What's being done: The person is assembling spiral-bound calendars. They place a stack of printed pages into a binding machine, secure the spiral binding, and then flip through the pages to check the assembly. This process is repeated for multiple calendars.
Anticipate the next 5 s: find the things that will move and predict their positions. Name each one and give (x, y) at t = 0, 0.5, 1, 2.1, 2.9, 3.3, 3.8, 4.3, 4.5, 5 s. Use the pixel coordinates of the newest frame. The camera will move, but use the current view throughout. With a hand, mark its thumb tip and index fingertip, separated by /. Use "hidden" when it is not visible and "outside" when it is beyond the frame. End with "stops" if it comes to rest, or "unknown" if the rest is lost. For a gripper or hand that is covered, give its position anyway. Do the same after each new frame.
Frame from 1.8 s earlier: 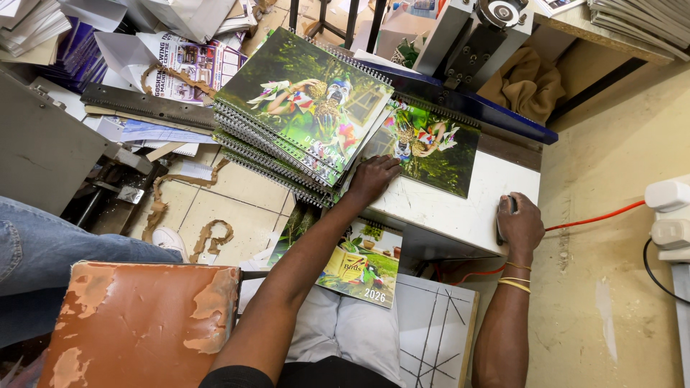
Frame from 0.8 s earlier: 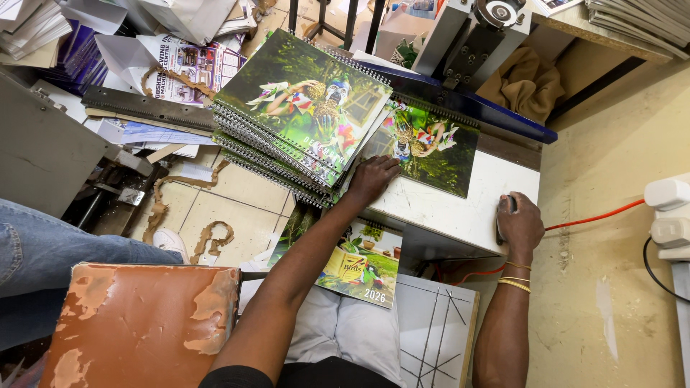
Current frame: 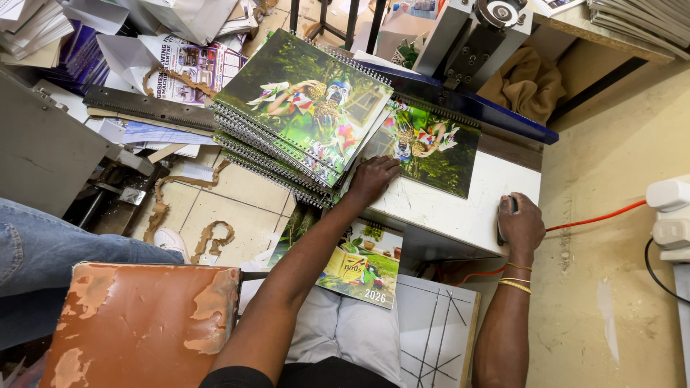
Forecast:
spiral-bound 2026 calendar: (424, 148) (423, 148) (423, 148) (423, 148) (423, 147) (426, 148) (466, 187) (483, 233) (483, 234) (463, 229)
left hand: (394, 174)/(398, 171) (393, 175)/(398, 171) (396, 175)/(399, 171) (395, 174)/(398, 171) (395, 174)/(397, 172) (396, 165)/(401, 166) (407, 176)/(400, 156) (422, 207)/(422, 196) (418, 203)/(419, 186) (406, 220)/(400, 189)
right hand: (504, 198)/(511, 195) (504, 198)/(511, 195) (504, 198)/(511, 195) (506, 193)/(519, 192) (508, 199)/(524, 188) (424, 176)/(407, 174) (447, 230)/(454, 238) (444, 261)/(443, 255) (443, 260)/(441, 252) (439, 266)/(445, 253)

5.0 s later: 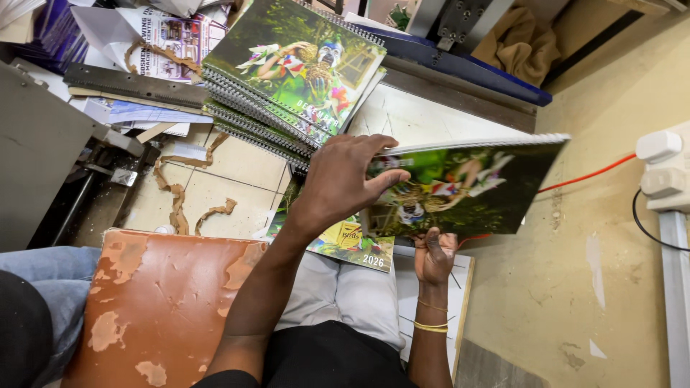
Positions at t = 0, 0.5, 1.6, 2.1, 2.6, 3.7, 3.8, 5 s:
spiral-bound 2026 calendar: (458, 189) (398, 193) (424, 156) (431, 151) (408, 143) (393, 130) (397, 133) (423, 137)
left hand: (402, 173)/(395, 144) (409, 151)/(409, 145) (440, 167)/(435, 155) (414, 152)/(429, 141) (388, 149)/(415, 134) (373, 131)/(386, 114) (385, 128)/(388, 118) (422, 140)/(415, 119)
right hand: (435, 230)/(440, 217) (410, 238)/(415, 222) (426, 199)/(442, 147) (422, 193)/(442, 138) (414, 195)/(419, 146) (386, 191)/(390, 161) (394, 186)/(395, 161) (434, 177)/(433, 153)

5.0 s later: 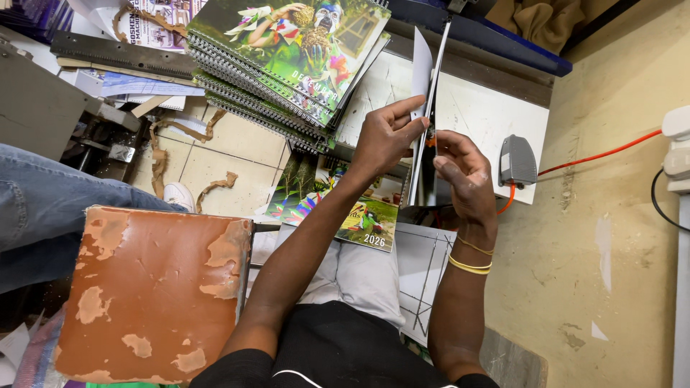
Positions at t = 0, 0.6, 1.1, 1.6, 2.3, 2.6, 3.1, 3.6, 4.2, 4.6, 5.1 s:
spiral-bound 2026 calendar: (428, 116) (414, 103) (456, 123) (453, 149) (342, 206) stops
spiral-bound 2026 calendar: (289, 37) (289, 37) (289, 37) (289, 37) (280, 34) (285, 33) (279, 32) (277, 27) (357, 54) (486, 110) (486, 135)
left hand: (428, 118)/(420, 94) (340, 107)/(332, 70) (410, 211)/(379, 136) (282, 206)/(249, 143) (342, 119)/(330, 81) (313, 99)/(318, 102) (305, 104)/(314, 104) (303, 104)/(306, 94) (309, 23)/(320, 14) (466, 62)/(464, 62) (446, 88)/(448, 90)
right hand: (439, 159)/(438, 132) (572, 226)/(568, 172) (475, 191)/(471, 158) (473, 233)/(487, 206) (398, 236)/(406, 224) (401, 203)/(401, 191) (321, 117)/(318, 110) (328, 103)/(327, 107) (461, 66)/(437, 49) (559, 115)/(576, 107) (530, 142)/(543, 141)

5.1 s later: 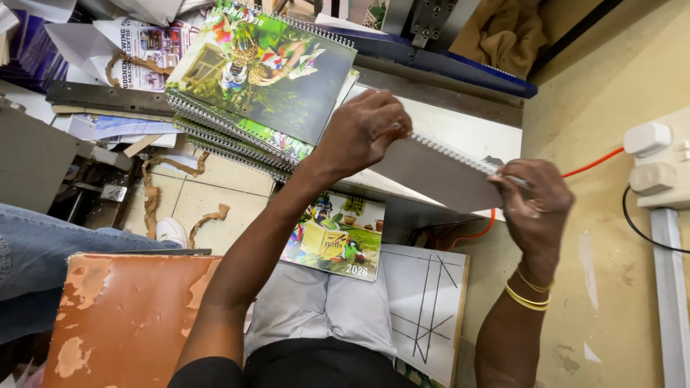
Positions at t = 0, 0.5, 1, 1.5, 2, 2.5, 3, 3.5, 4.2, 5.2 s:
spiral-bound 2026 calendar: (442, 172) (400, 164) (398, 121) (401, 113) (394, 112) (396, 111) (398, 116) (399, 115) (404, 119) (392, 110)
left hand: (403, 129)/(404, 131) (367, 111)/(374, 117) (378, 100)/(380, 81) (385, 87)/(375, 67) (375, 161)/(377, 124) (373, 152)/(376, 134) (375, 151)/(380, 138) (373, 149)/(379, 137) (385, 153)/(388, 140) (374, 143)/(377, 142)
right hand: (489, 173)/(500, 172) (435, 125)/(436, 129) (429, 84)/(428, 93) (402, 90)/(414, 75) (398, 86)/(415, 74) (390, 154)/(398, 143) (480, 156)/(491, 150) (487, 153)/(497, 152) (406, 152)/(402, 154) (392, 151)/(380, 136)

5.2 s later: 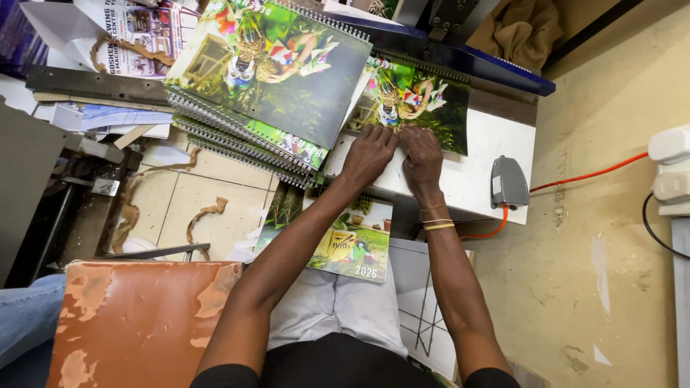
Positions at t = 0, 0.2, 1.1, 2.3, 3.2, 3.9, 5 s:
spiral-bound 2026 calendar: (412, 103) (411, 107) (412, 108) (403, 184) (425, 173) (454, 162) (433, 176)
left hand: (391, 138)/(395, 137) (387, 139)/(390, 139) (391, 139)/(391, 139) (409, 259)/(426, 227) (443, 273)/(426, 227) (448, 232)/(438, 201) (408, 205)/(401, 173)
right hand: (411, 147)/(398, 132) (413, 147)/(398, 133) (511, 155)/(520, 150) (436, 202)/(435, 189) (426, 215)/(442, 191) (449, 229)/(470, 199) (434, 213)/(454, 187)

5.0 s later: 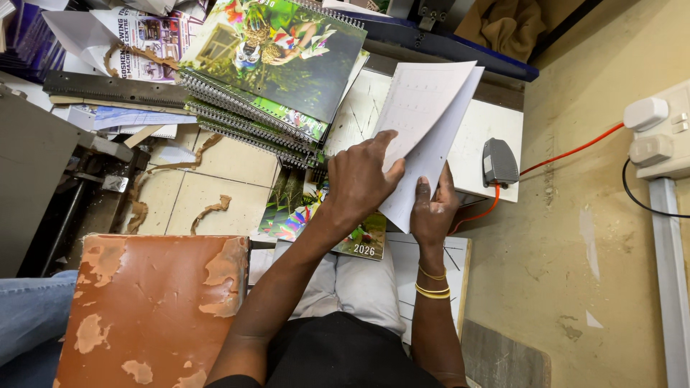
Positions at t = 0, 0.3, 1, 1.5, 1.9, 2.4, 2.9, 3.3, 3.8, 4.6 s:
spiral-bound 2026 calendar: (423, 138) (410, 140) (417, 126) (445, 112) (455, 109) (438, 122) (438, 122) (434, 129) (450, 133) (556, 168)
left hand: (400, 161)/(392, 133) (396, 219)/(414, 188) (419, 202)/(433, 185) (443, 184)/(436, 136) (454, 145)/(436, 110) (501, 102)/(495, 24) (490, 95)/(489, 40) (461, 90)/(495, 37) (446, 74)/(432, 53) (483, 197)/(485, 142)
right hand: (426, 177)/(443, 151) (431, 167)/(443, 144) (437, 156)/(453, 130) (439, 172)/(464, 137) (445, 168)/(467, 142) (437, 176)/(460, 155) (435, 180)/(458, 161) (433, 180)/(458, 162) (443, 181)/(466, 159) (546, 235)/(556, 217)

